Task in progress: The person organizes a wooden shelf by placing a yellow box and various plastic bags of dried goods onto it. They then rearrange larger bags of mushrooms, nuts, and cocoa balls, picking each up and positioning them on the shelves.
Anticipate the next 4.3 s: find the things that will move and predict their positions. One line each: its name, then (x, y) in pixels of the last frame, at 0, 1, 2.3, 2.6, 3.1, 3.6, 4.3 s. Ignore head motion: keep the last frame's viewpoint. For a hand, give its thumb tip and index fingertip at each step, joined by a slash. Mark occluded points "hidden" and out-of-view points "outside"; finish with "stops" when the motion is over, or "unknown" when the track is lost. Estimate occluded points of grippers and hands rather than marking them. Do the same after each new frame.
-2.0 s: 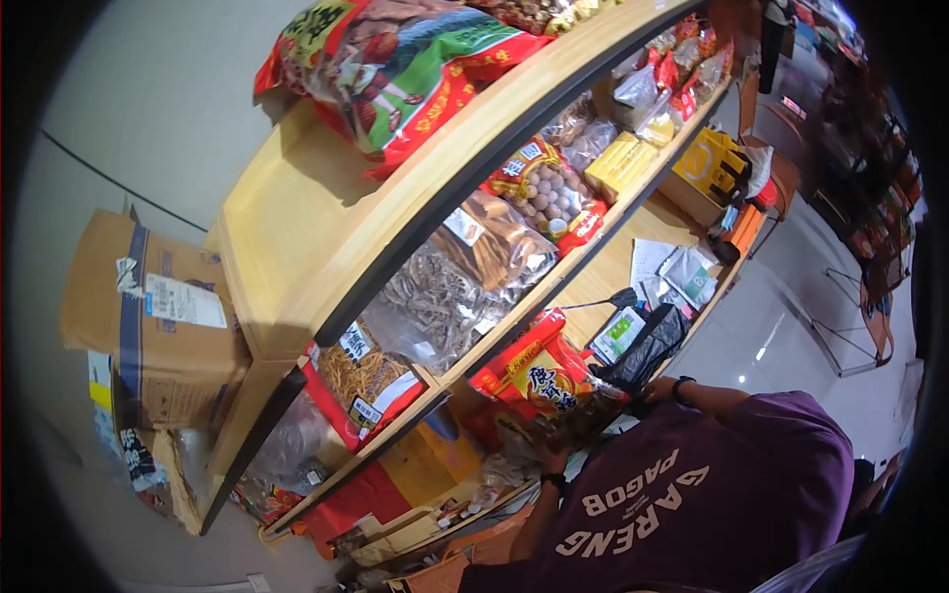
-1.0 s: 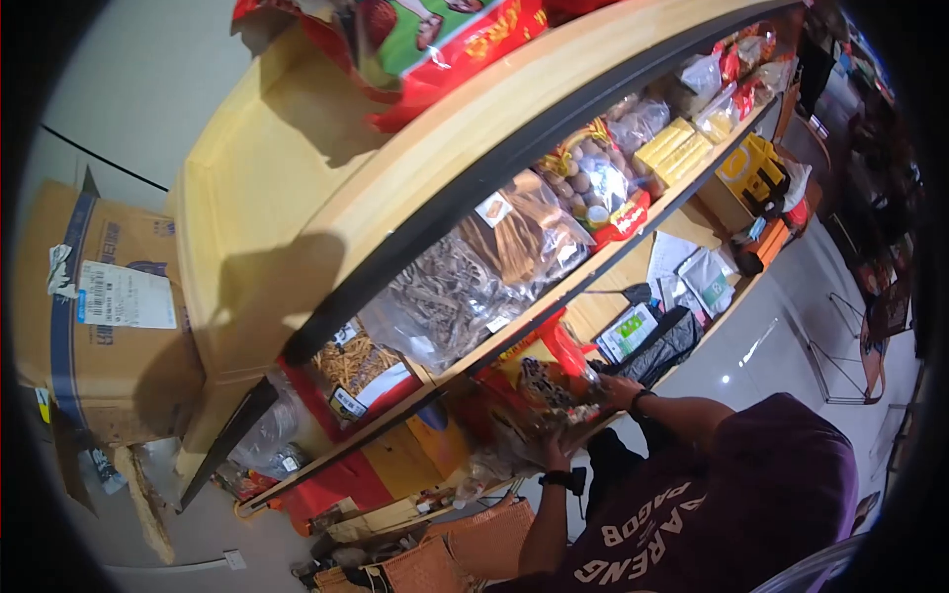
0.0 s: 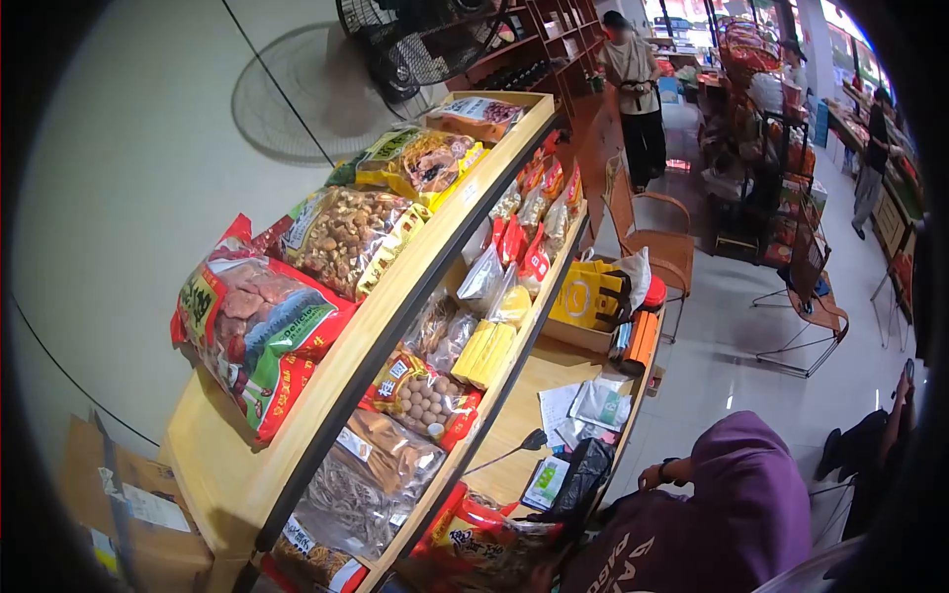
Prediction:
left hand: (550, 551)/(549, 549) (549, 573)/(548, 568) (542, 484)/(536, 481) (546, 483)/(537, 481) (520, 495)/(515, 492) (222, 424)/(198, 420) (239, 367)/(236, 362)
right hand: (639, 496)/(638, 493) (629, 491)/(629, 490) (531, 477)/(536, 482) (534, 483)/(536, 485) (521, 489)/(519, 489) (299, 316)/(290, 279) (303, 338)/(280, 272)

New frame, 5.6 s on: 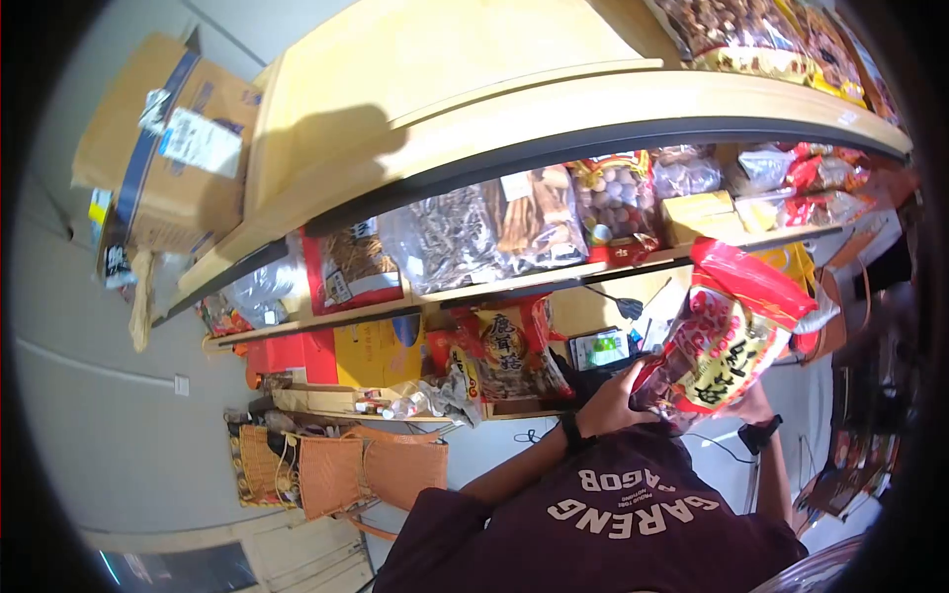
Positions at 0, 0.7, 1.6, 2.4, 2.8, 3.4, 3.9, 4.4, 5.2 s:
red and green bag of red mushrooms: (719, 338) (613, 343) (600, 336) (597, 329) stops
clear bag of agaricus mushrooms: (734, 33) (734, 33) (734, 33) (734, 33) (734, 33) outside hidden (766, 263) (680, 340)
left hand: (656, 418)/(651, 357) (603, 379)/(581, 350) (579, 385)/(565, 366) (593, 354)/(599, 343) (763, 103)/(737, 52) (729, 31)/(653, 1) (787, 45)/outside (732, 369)/(719, 321) (670, 371)/(664, 359)
right hand: (713, 417)/(729, 359) (638, 380)/(642, 352) (631, 380)/(641, 365) (677, 321)/(674, 312) (832, 49)/(820, 14) (768, 11)/outside unknown

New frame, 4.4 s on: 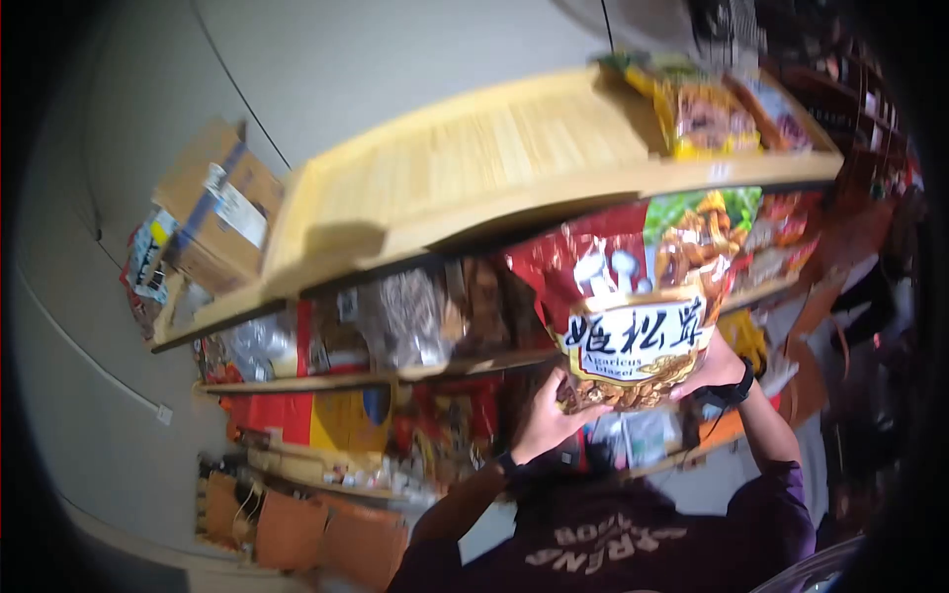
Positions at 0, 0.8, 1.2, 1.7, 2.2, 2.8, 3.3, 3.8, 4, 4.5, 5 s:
clear bag of agaricus mushrooms: (635, 319) (621, 424) (611, 415) stops
left hand: (606, 409)/(587, 370) (610, 450)/(605, 441) (606, 441)/(602, 429) (605, 426)/(594, 416) (607, 470)/(601, 456) (668, 517)/(686, 492) (615, 541)/(614, 539) (520, 580)/(527, 569) outside/(558, 579) (748, 564)/(832, 503) (774, 502)/(795, 451)
right hand: (671, 397)/(664, 323) (635, 445)/(644, 417) (622, 430)/(635, 408) (616, 413)/(629, 398) (636, 436)/(649, 421) (687, 475)/(690, 473) (688, 525)/(694, 522) (683, 503)/(685, 500) (689, 483)/(691, 480) (712, 459)/(715, 455) (686, 444)/(686, 438)

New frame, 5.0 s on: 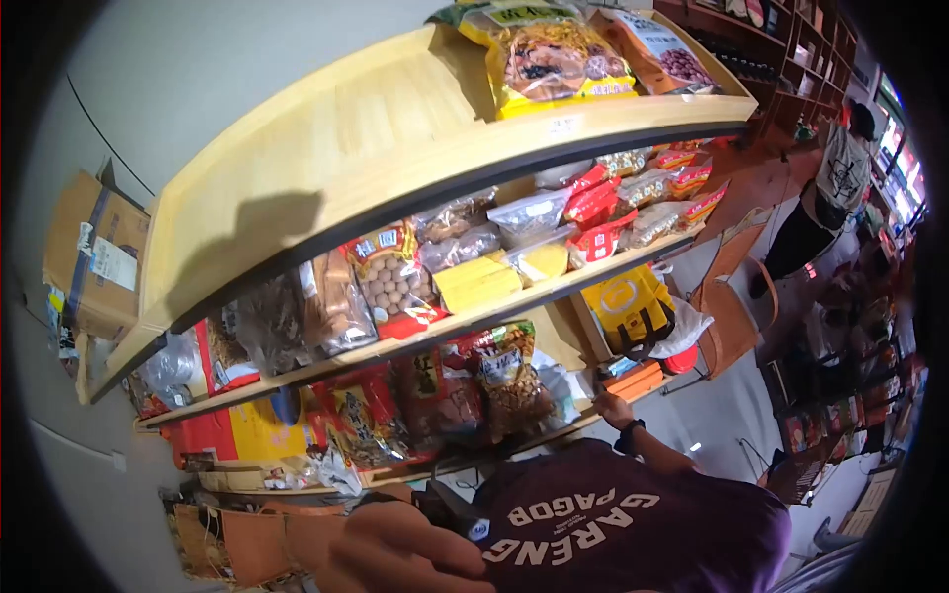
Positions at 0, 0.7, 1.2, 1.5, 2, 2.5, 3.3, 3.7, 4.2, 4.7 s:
yellow and green bag of dried goods: (546, 56) (537, 49) (509, 49) (500, 48) (376, 247) (482, 398) (571, 360) (567, 363) (586, 368) (586, 368)
left hand: outside (469, 84)/(431, 67) (488, 99)/(427, 79) (468, 94)/(422, 58) (420, 348)/(365, 297) (503, 460)/(486, 435) (565, 366)/(555, 356) (563, 413)/(563, 400) (506, 428)/(510, 428) (521, 404)/(529, 399)
right hand: (593, 408)/(592, 401) (560, 45)/(575, 17) (551, 62)/(557, 53) (537, 40)/(549, 8) (503, 325)/(475, 179) (533, 438)/(526, 401) (586, 371)/(598, 345) (581, 379)/(590, 354) (634, 301)/(644, 273) (691, 49)/(696, 52)

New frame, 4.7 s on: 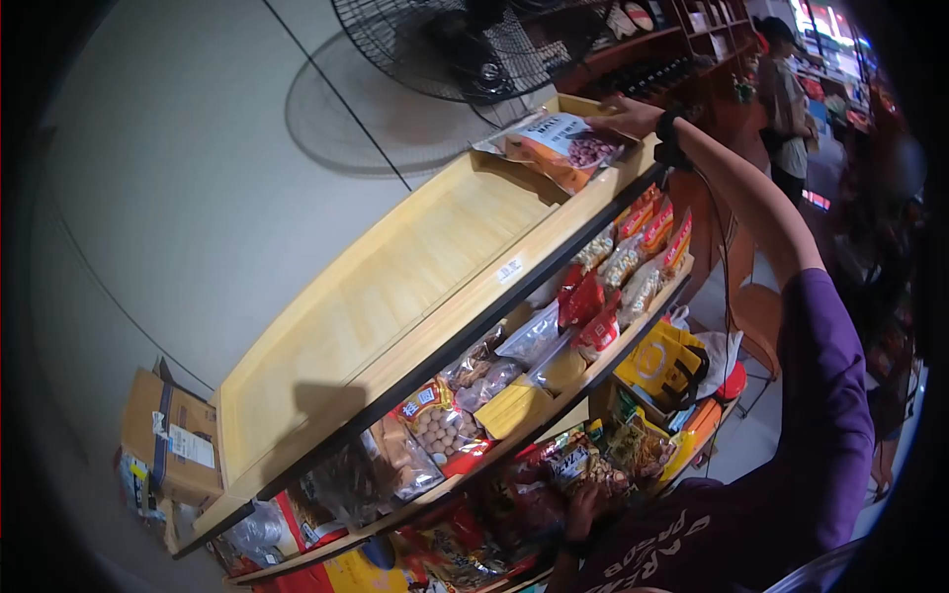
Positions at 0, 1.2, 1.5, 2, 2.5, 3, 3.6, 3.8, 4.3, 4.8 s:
cocoa ball bag: (560, 145) (583, 195) (578, 362) (586, 483) (592, 468) (602, 452) stops
left hand: (589, 492)/(595, 485) (577, 467)/(578, 457) (595, 457)/(573, 429) (600, 526)/(595, 510) (604, 495)/(593, 490) (590, 505)/(587, 503) (570, 578)/(569, 578) (539, 590)/(525, 588) (435, 590)/outside outside
right hand: (587, 124)/(597, 118) (617, 181)/(608, 170) (635, 416)/(632, 361) (618, 504)/(602, 480) (609, 480)/(603, 451) (627, 472)/(628, 438) (639, 504)/(626, 483) (653, 507)/(635, 488) (689, 552)/(687, 541) (656, 558)/(658, 551)

